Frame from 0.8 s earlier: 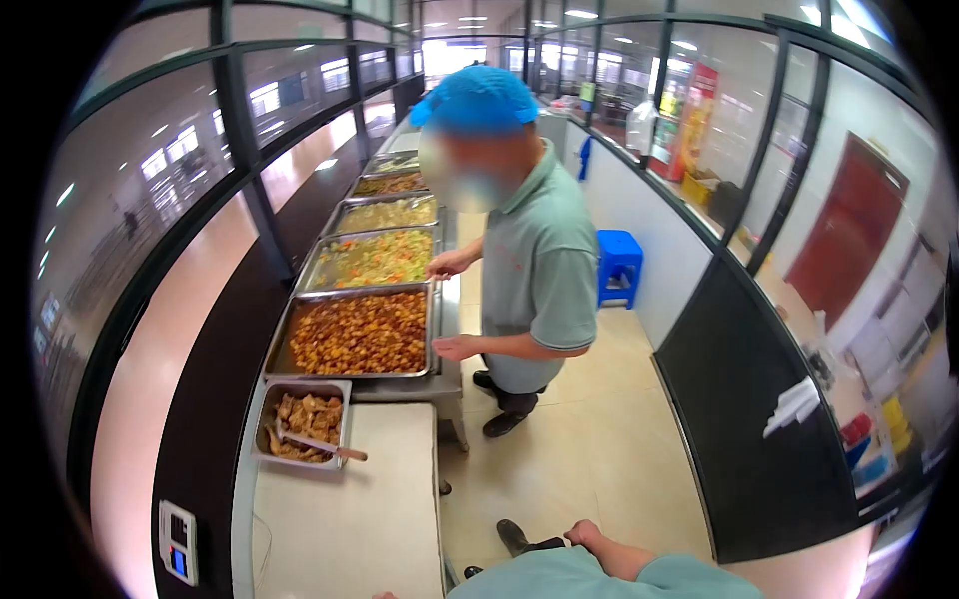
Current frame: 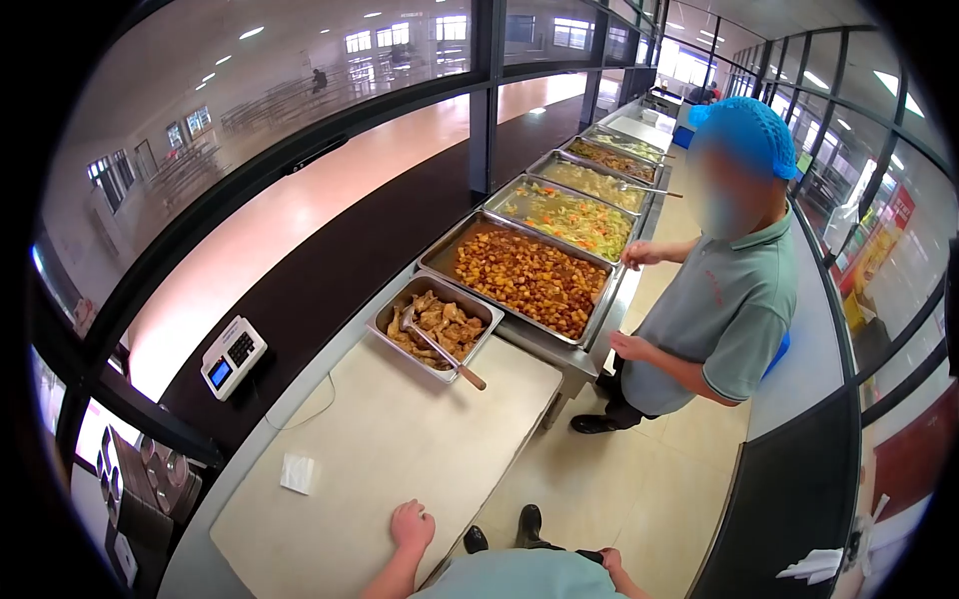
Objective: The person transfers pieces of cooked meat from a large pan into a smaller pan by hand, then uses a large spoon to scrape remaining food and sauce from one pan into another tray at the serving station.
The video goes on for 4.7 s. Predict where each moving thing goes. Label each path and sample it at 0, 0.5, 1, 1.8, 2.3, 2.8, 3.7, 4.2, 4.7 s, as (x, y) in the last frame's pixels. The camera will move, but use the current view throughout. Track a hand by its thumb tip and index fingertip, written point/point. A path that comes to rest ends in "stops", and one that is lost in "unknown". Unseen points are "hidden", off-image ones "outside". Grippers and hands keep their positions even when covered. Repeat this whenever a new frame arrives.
left hand: (425, 516)/(423, 510) (425, 512)/(424, 512) (426, 510)/(425, 511) (428, 511)/(425, 510) (430, 513)/(426, 511) (433, 513)/(427, 510) (343, 585)/outside (360, 589)/outside (391, 568)/outside

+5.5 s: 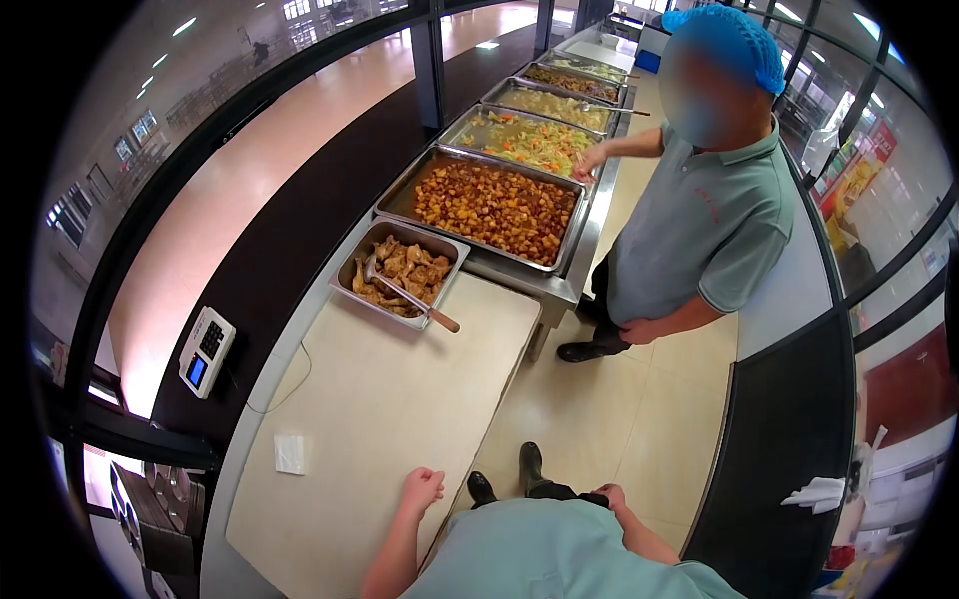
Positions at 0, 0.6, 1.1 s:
left hand: (443, 472)/(439, 480) (422, 472)/(433, 488) (423, 472)/(434, 488)

